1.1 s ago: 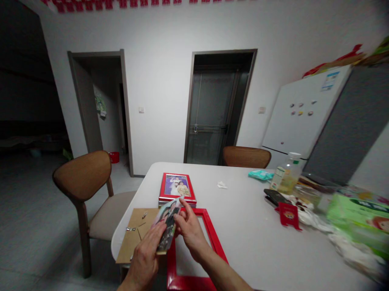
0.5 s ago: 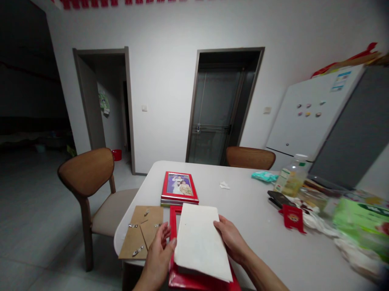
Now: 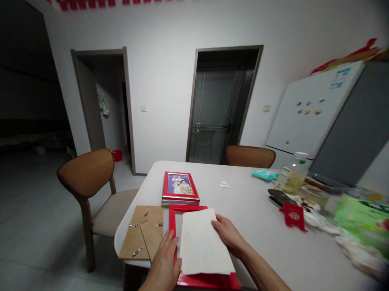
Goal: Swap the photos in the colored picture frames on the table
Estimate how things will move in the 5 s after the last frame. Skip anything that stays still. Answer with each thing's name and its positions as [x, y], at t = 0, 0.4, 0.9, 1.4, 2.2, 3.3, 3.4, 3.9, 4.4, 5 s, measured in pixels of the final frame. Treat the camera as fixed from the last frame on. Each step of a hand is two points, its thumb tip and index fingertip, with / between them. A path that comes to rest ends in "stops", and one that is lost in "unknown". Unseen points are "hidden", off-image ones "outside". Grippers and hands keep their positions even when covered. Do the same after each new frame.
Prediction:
red picture frame: [198, 245] [198, 245] [198, 245] [198, 245] [198, 245] [198, 245] [198, 245] [198, 245] [192, 239] [186, 236]
wedding photo of couple with red dress: [204, 241] [211, 243] [198, 237] [195, 239] [199, 239] [199, 239] [199, 239] hidden hidden hidden
brown frame backing board: [143, 231] [143, 231] [143, 231] [143, 231] [144, 231] [143, 225] [153, 218] [197, 239] [192, 235] [186, 234]
left hand: [175, 260]/[178, 238] [172, 256]/[178, 236] [175, 253]/[180, 239] [178, 263]/[180, 245] [146, 271]/[152, 239] [145, 253]/[143, 227] [157, 247]/[155, 222] [203, 281]/[198, 248] outside/[192, 246] [184, 289]/[182, 251]
right hand: [210, 224]/[201, 215] [218, 225]/[208, 217] [206, 220]/[199, 213] [204, 221]/[202, 216] [163, 247]/[164, 228] [161, 246]/[153, 222] [177, 240]/[166, 220] [224, 261]/[209, 246] [210, 256]/[201, 248] [198, 235]/[195, 235]

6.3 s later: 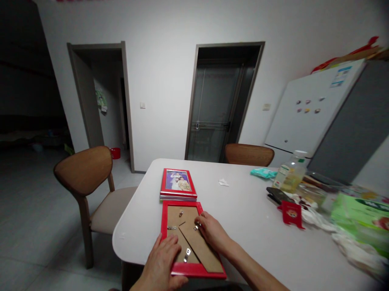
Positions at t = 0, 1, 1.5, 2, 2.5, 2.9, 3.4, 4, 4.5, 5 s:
left hand: [185, 286]/[182, 250] [184, 287]/[181, 250] [184, 285]/[182, 253] [184, 285]/[181, 257] [185, 287]/[181, 262] [184, 284]/[183, 253] [183, 283]/[183, 252] [184, 283]/[183, 257] [183, 285]/[183, 250] [182, 286]/[183, 261]
right hand: [200, 224]/[196, 227] [200, 229]/[197, 233] [200, 228]/[198, 231] [184, 216]/[184, 218] [180, 212]/[180, 215] [182, 205]/[182, 206] [170, 219]/[169, 221] [173, 229]/[170, 235] [181, 241]/[178, 247] [185, 236]/[180, 231]

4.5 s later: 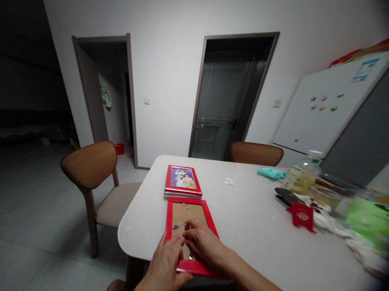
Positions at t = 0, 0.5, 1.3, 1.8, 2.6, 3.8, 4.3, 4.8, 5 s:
red picture frame: [192, 234] [192, 233] [193, 234] [193, 233] [195, 218] [190, 236] [190, 243] [221, 236] [226, 240]
brown frame backing board: [191, 230] [191, 230] [191, 230] [192, 229] [195, 218] hidden hidden [185, 224] [187, 226]
left hand: [188, 281]/[188, 247] [187, 282]/[188, 258] [186, 284]/[187, 259] [186, 282]/[188, 256] [186, 263]/[184, 223] [167, 277]/[167, 235] [170, 240]/[160, 226] [227, 251]/[219, 214] [220, 253]/[216, 221]
right hand: [187, 238]/[184, 244] [190, 233]/[185, 228] [187, 230]/[181, 229] [199, 252]/[190, 252] [203, 210]/[193, 205] [196, 247]/[191, 227] [191, 252]/[189, 232] [218, 220]/[200, 204] [223, 220]/[208, 212]

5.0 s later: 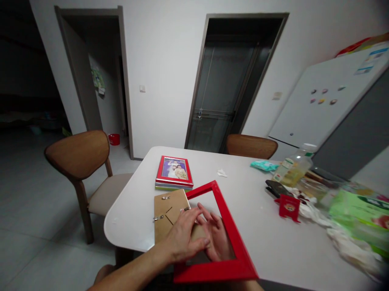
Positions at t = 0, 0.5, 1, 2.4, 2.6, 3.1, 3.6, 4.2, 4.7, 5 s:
red picture frame: [211, 232] [221, 230] hidden [211, 218] stops
wedding photo of couple with red dress: hidden hidden hidden hidden hidden [175, 201] [161, 217] [173, 220] [190, 210] [192, 211]
brown frame backing board: [174, 218] [168, 216] [165, 210] [169, 215] [165, 213] [155, 209] [125, 214] [136, 220] [139, 219] [139, 219]
left hand: [205, 245]/[203, 213] [193, 236]/[196, 225] [193, 231]/[197, 220] [156, 220]/[154, 204] [155, 222]/[154, 207] [155, 227]/[160, 205] [128, 214]/[136, 203] [136, 217]/[146, 203] [180, 223]/[187, 208] [182, 206]/[187, 202]
right hand: [210, 213]/[196, 204] [203, 222]/[198, 223] unknown

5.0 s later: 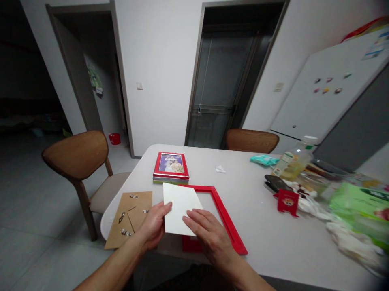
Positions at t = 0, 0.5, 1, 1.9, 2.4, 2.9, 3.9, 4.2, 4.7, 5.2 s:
red picture frame: [208, 217] [208, 217] [208, 217] [208, 217] [208, 217] [208, 217] [184, 212] stops
wedding photo of couple with red dress: [184, 209] [209, 212] [202, 211] [197, 213] [197, 213] hidden hidden hidden hidden hidden
brown frame backing board: [131, 218] [131, 218] [131, 218] [132, 219] [155, 208] [194, 210] [185, 210] stops
left hand: [174, 204]/[180, 200] [195, 219]/[191, 204] [184, 234]/[189, 211] [119, 250]/[126, 227] [145, 236]/[151, 221] [190, 236]/[191, 231] [178, 248]/[176, 232] [177, 248]/[177, 230] [179, 248]/[176, 234] [177, 248]/[176, 234]
right hand: [195, 232]/[183, 220] [221, 208]/[214, 197] [213, 206]/[208, 198] [149, 230]/[150, 215] [170, 228]/[163, 210] [208, 228]/[201, 215] [198, 209]/[195, 211] [199, 211]/[196, 214] [197, 218]/[193, 212] [203, 207]/[201, 209]

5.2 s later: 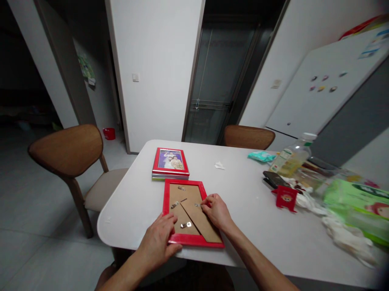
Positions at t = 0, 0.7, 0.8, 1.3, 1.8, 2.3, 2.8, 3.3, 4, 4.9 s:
red picture frame: [189, 212] [189, 212] [188, 212] [187, 214] [186, 213] [185, 212] [185, 212] [186, 213] [213, 221] [235, 208]
brown frame backing board: [188, 209] [188, 209] [188, 209] [187, 210] [187, 209] [187, 209] [186, 210] [186, 209] [206, 209] hidden
left hand: [180, 248]/[178, 233] [178, 248]/[177, 234] [178, 248]/[178, 232] [178, 250]/[177, 237] [178, 251]/[177, 237] [177, 251]/[176, 237] [177, 251]/[177, 233] [177, 250]/[178, 226] [196, 260]/[193, 249] [219, 238]/[212, 204]
right hand: [204, 204]/[202, 206] [184, 228]/[181, 230] [187, 231]/[182, 233] [183, 210]/[178, 206] [171, 205]/[169, 210] [171, 199]/[170, 201] [180, 187]/[180, 189] [182, 183]/[182, 184] [204, 209]/[192, 209] [238, 192]/[238, 189]

